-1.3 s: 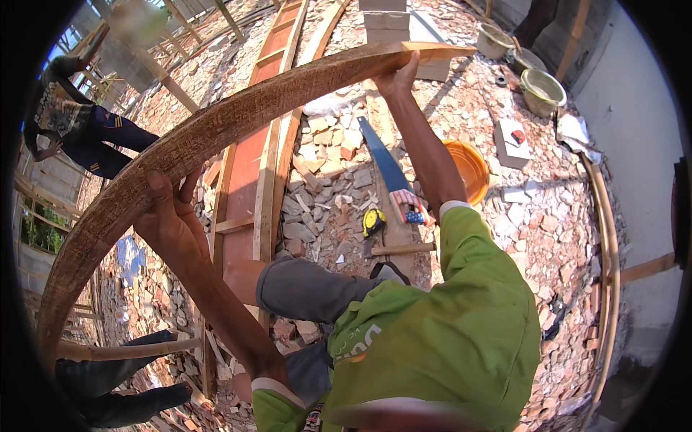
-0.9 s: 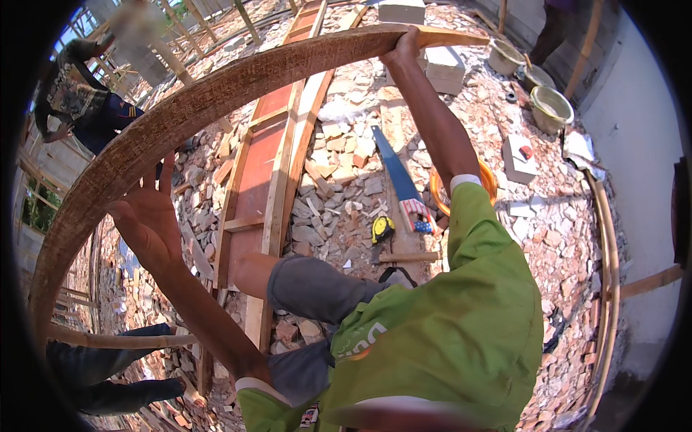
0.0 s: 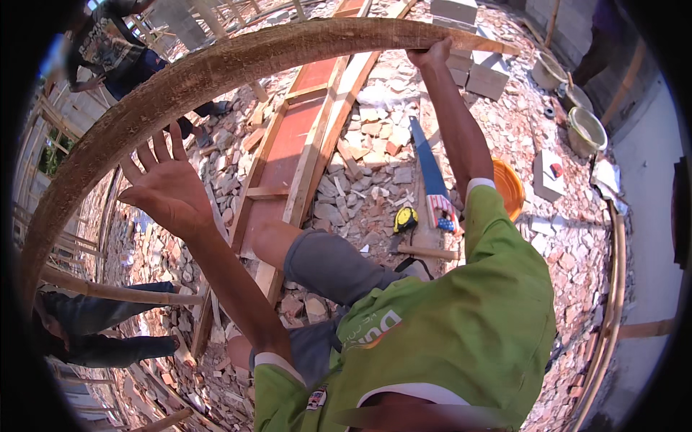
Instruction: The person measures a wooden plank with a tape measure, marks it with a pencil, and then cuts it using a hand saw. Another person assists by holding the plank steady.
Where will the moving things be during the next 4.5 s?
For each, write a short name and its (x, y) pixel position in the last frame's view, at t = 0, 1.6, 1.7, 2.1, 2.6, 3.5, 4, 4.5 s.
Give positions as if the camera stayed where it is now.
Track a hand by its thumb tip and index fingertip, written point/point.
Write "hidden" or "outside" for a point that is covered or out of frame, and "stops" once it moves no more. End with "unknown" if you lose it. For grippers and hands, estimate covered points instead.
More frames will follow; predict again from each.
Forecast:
long wooden plank: (146, 110) (170, 88) (216, 72) (285, 148) (230, 231) (135, 341) (151, 352) (148, 398)
right hand: (453, 37)/(429, 22) (486, 50)/(449, 19) (473, 52)/(399, 15) (155, 413)/(121, 365) (475, 101)/(408, 75) (299, 106)/(279, 117) (173, 293)/(166, 285) (183, 253)/(169, 223)

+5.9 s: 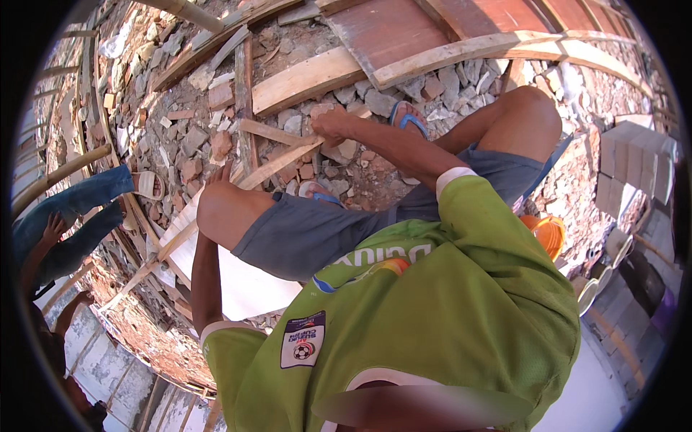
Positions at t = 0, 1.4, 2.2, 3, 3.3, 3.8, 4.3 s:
long wooden plank: (189, 230) (188, 203) (185, 209) (191, 213) (171, 253) stops
yellow and black tape measure: (495, 179) (495, 179) (495, 179) (495, 179) (473, 164) (632, 137) hidden
left hand: (234, 185)/(227, 162) (254, 162)/(247, 146) (260, 164)/(251, 140) (226, 182)/(213, 176) (175, 210)/(152, 208) (527, 12)/(523, 20) unknown
right hand: (334, 142)/(330, 135) (333, 110)/(332, 102) (343, 107)/(335, 98) (543, 125)/(551, 116) (472, 180)/(477, 158) (599, 102)/(598, 70) unknown

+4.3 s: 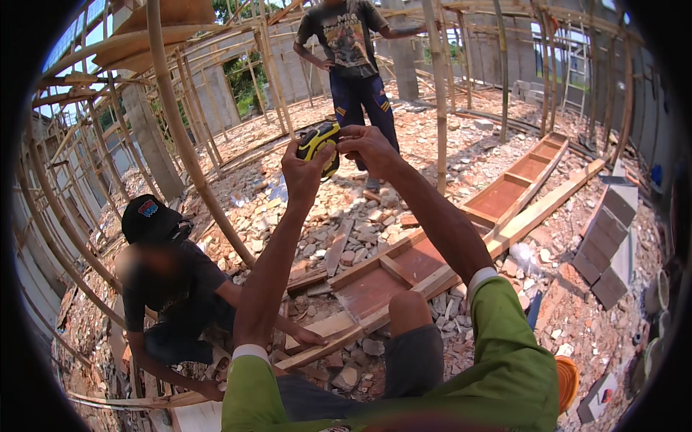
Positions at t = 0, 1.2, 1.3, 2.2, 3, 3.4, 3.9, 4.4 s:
yellow and black tape measure: (318, 146) (289, 381) (286, 381) (346, 281) (262, 335) (265, 324) (268, 346) (262, 341)
left hand: (327, 149)/(316, 145) (320, 386)/(338, 385) (320, 382)/(337, 392) (371, 271)/(366, 279) (279, 341)/(276, 354) (274, 332)/(269, 344) (242, 351)/(235, 360) (289, 324)/(286, 334)
right hand: (335, 147)/(331, 146) (443, 81)/(442, 83) (461, 72)/(460, 73) (411, 224)/(404, 234) (497, 146)/(485, 151) (492, 148)/(484, 151) (494, 165)/(489, 167) (466, 237)/(465, 240)

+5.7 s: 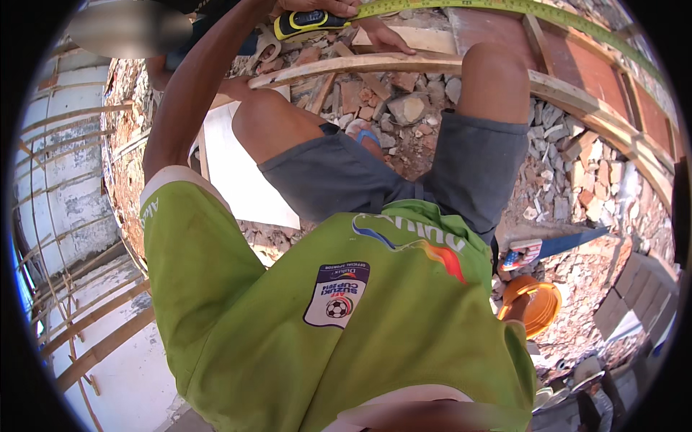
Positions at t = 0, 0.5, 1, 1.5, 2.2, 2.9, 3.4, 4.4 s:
yellow and black tape measure: (308, 22) (308, 36) (275, 55) (229, 82) (205, 109) (174, 130) (193, 130) (215, 132)
orange pencil: hidden hidden (643, 197) outside (609, 34) (628, 50) (480, 243) (636, 186)
left hand: (342, 19)/(341, 28) (341, 23)/(332, 31) (318, 38)/(315, 45) (287, 32)/(277, 58) (226, 83)/(229, 90) (219, 101)/(214, 108) (277, 4)/(266, 14) (231, 109)/(227, 119)
right hand: (528, 282)/(525, 280) (554, 301)/(553, 307) (632, 241)/(625, 240) outside (618, 58)/(620, 52) (627, 116)/(626, 124) (465, 206)/(468, 205) (608, 183)/(607, 172)

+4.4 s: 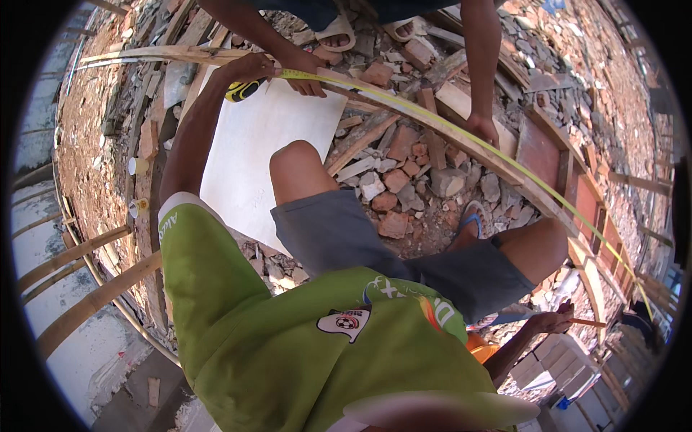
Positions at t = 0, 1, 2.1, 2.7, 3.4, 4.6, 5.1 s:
yellow and black tape measure: (243, 87) (196, 74) (215, 59) (214, 63) (205, 53) (161, 46) (171, 50)
orange pencil: (584, 322) (598, 172) (387, 72) (450, 99) (418, 80) (294, 46) (261, 37)
left hand: (283, 73)/(265, 80) (248, 65)/(235, 71) (244, 55)/(231, 53) (238, 55)/(222, 58) (232, 55)/(218, 59) (199, 47)/(189, 46) (200, 54)/(191, 52)
right hand: (569, 314)/(569, 305) (580, 196)/(562, 187) (384, 100)/(376, 112) (432, 119)/(415, 121) (408, 95)/(392, 94) (271, 66)/(275, 64) (240, 45)/(243, 41)

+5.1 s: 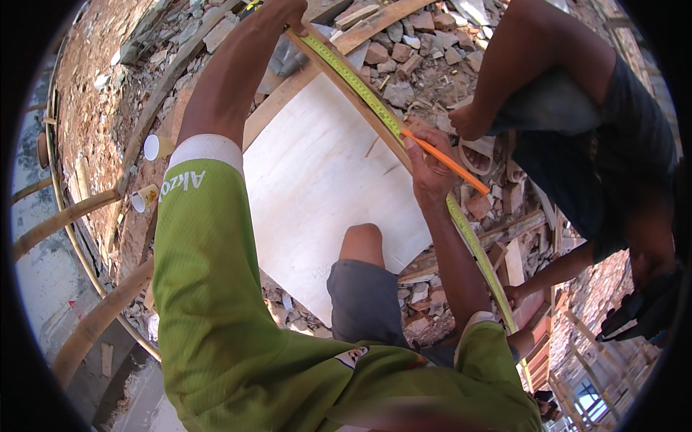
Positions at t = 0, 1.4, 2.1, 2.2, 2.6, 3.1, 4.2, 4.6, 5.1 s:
yellow and black tape measure: (255, 5) (244, 27) (247, 32) (247, 34) (257, 44) (254, 58) (261, 132) (275, 151) (330, 229)
orange pencil: (446, 162) (367, 93) (366, 96) (366, 95) (367, 97) (375, 89) (368, 88) (370, 88) (398, 201)
left hand: (294, 38)/(280, 24) (290, 45)/(278, 34) (291, 43)/(280, 32) (291, 43)/(279, 32) (294, 43)/(276, 34) (287, 49)/(275, 44) (289, 103)/(285, 101) (298, 115)/(290, 120) (365, 211)/(355, 206)
right hand: (408, 138)/(414, 132) (347, 77)/(348, 76) (348, 76)/(350, 76) (347, 76)/(348, 76) (350, 74)/(350, 74) (355, 71)/(355, 73) (351, 72)/(353, 74) (353, 70)/(354, 72) (382, 173)/(388, 157)

